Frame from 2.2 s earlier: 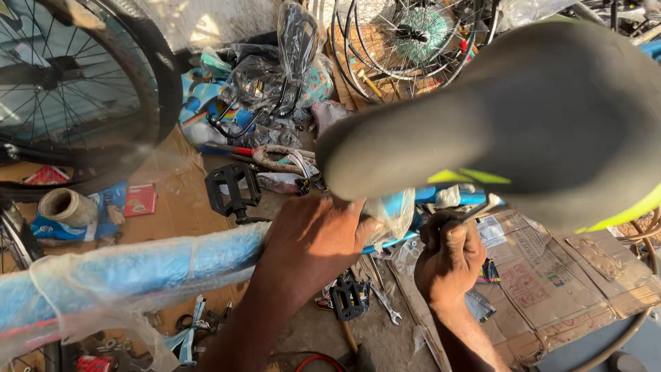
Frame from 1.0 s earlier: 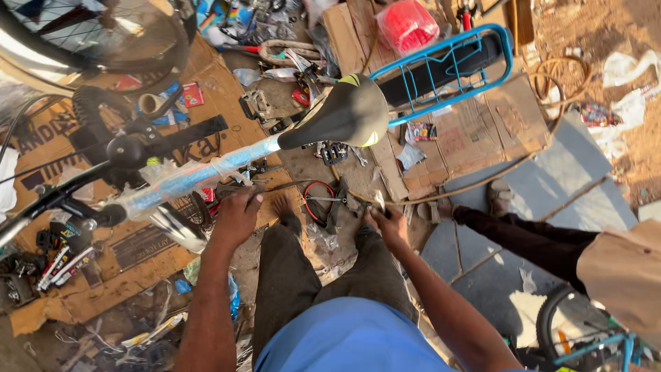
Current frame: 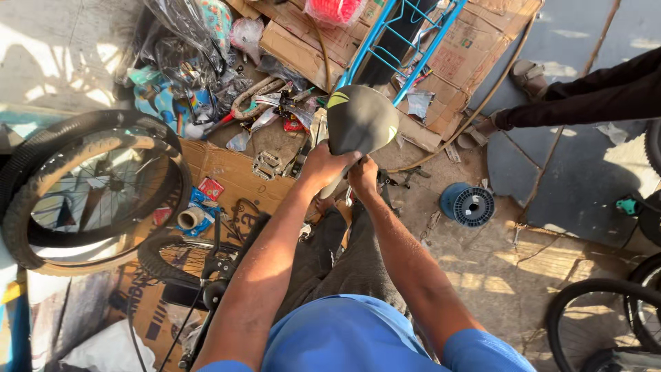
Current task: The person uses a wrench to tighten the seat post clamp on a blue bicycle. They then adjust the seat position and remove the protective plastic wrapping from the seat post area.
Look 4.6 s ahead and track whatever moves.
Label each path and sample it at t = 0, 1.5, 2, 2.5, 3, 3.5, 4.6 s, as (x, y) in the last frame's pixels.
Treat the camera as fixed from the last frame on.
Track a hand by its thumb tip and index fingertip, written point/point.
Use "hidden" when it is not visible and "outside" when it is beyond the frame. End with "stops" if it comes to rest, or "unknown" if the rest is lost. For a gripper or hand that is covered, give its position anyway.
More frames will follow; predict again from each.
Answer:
left hand: (358, 154)/(345, 149) (368, 163)/(321, 122) (368, 166)/(330, 109) (369, 165)/(331, 108) (368, 165)/(331, 108) (363, 165)/(327, 106) (364, 161)/(322, 105)
right hand: (355, 157)/(353, 159) (359, 153)/(353, 148) (350, 154)/(360, 141) (341, 160)/(343, 152) (343, 155)/(346, 147) (348, 168)/(335, 180) (357, 155)/(341, 162)

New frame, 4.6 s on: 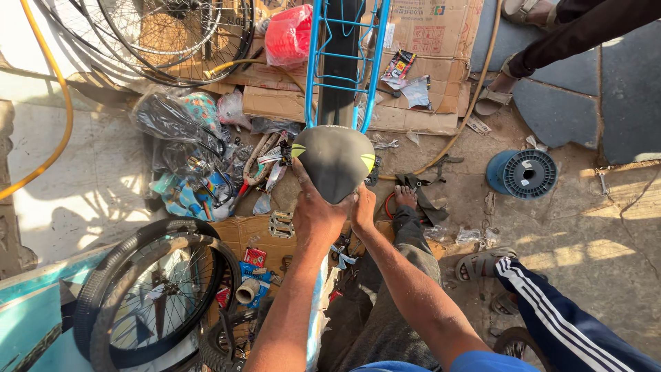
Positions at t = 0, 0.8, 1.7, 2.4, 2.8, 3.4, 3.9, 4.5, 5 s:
black bicycle saddle with green accents: (334, 167) (338, 166) (342, 169) (341, 168) (340, 165) (338, 163) (348, 163) (334, 164) (337, 159)
left hand: (355, 197)/(290, 158) (358, 199)/(297, 157) (363, 202)/(301, 159) (362, 202)/(299, 158) (361, 198)/(297, 155) (363, 195)/(297, 155) (372, 201)/(304, 153) (355, 195)/(291, 156) (341, 178)/(326, 161)
right hand: (360, 182)/(347, 193) (348, 181)/(342, 177) (364, 196)/(345, 203) (355, 185)/(346, 180) (351, 194)/(340, 196) (354, 178)/(346, 176) (344, 197)/(345, 190) (358, 202)/(346, 231) (364, 178)/(356, 189)

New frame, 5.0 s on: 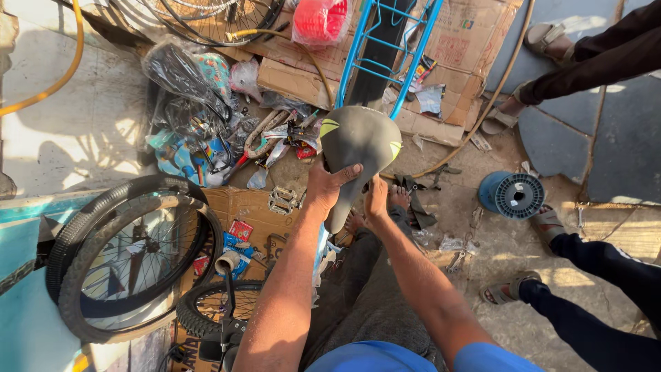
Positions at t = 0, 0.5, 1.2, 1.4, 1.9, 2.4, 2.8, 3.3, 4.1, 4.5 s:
left hand: (361, 169)/(345, 151) (365, 169)/(325, 162) (359, 164)/(329, 161) (360, 165)/(330, 163) (362, 167)/(334, 168) stops
right hand: (374, 172)/(364, 182) (356, 190)/(353, 184) (372, 193)/(355, 205) (379, 184)/(366, 200) (368, 179)/(355, 182) (368, 191)/(350, 193) (380, 195)/(363, 208) (360, 179)/(357, 183) (373, 171)/(364, 184) (371, 162)/(361, 173)

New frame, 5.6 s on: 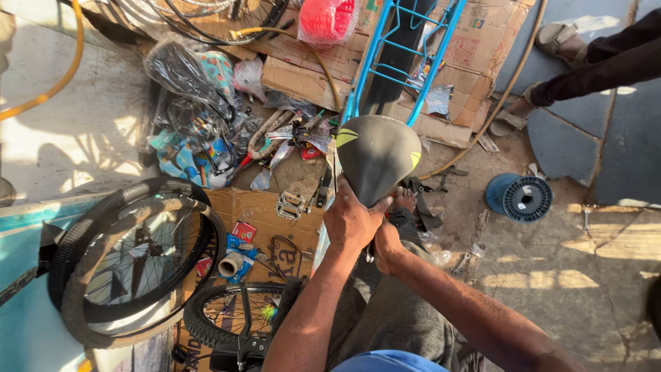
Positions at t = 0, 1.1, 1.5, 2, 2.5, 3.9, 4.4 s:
black bicycle saddle with green accents: (376, 162) (368, 158) (359, 159) (356, 158) (359, 160) (365, 164) (369, 157)
left hand: (390, 203)/(339, 173) (381, 200)/(334, 173) (376, 198)/(334, 180) (373, 198)/(332, 184) (376, 199)/(334, 186) (381, 203)/(339, 185) (382, 200)/(340, 178)
right hand: (374, 213)/(360, 218) (384, 186)/(368, 188) (368, 185)/(369, 173) (372, 182)/(359, 191) (365, 201)/(348, 202) (370, 190)/(359, 188) (354, 210)/(356, 199)

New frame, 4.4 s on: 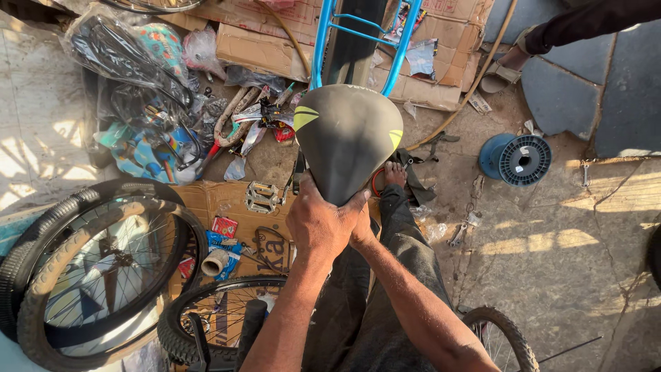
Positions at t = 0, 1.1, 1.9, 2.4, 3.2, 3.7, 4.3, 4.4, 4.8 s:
silver wrench: hidden hidden (360, 206) (373, 198) (396, 183) (405, 169) hidden hidden hidden
black bicycle saddle with green accents: (346, 144) (334, 150) (341, 148) (345, 137) (336, 139) (339, 147) stops
left hand: (366, 194)/(314, 171) (454, 264)/(424, 214) (359, 199)/(301, 162) (364, 196)/(318, 164) (354, 191)/(309, 161) (357, 199)/(315, 173) stops
right hand: (336, 201)/(336, 187) (375, 207)/(354, 213) (373, 191)/(354, 200) (367, 175)/(352, 172) (417, 174)/(389, 179) (419, 167)/(393, 171) (370, 181)/(352, 180) (362, 178)/(349, 174) (347, 192)/(334, 182)

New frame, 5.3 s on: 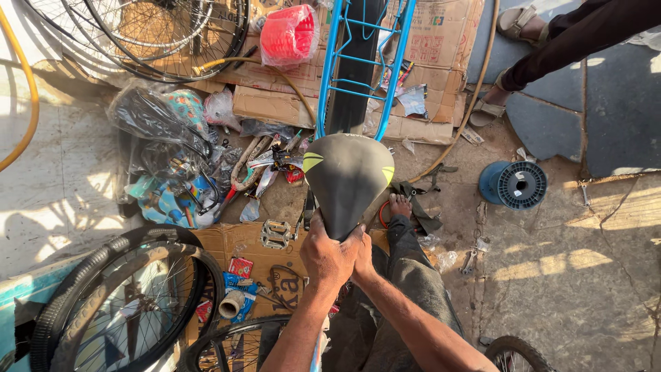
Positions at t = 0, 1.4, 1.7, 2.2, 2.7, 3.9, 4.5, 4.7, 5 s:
black bicycle saddle with green accents: (346, 185) (339, 182) (341, 182) (341, 181) stops
right hand: (345, 230)/(336, 229) (354, 206)/(341, 210) (353, 217)/(338, 213) (349, 220)/(337, 215) (346, 224)/(338, 218) (349, 217)/(341, 210) (364, 212)/(342, 213) (343, 214)/(346, 209) (356, 213)/(344, 209)

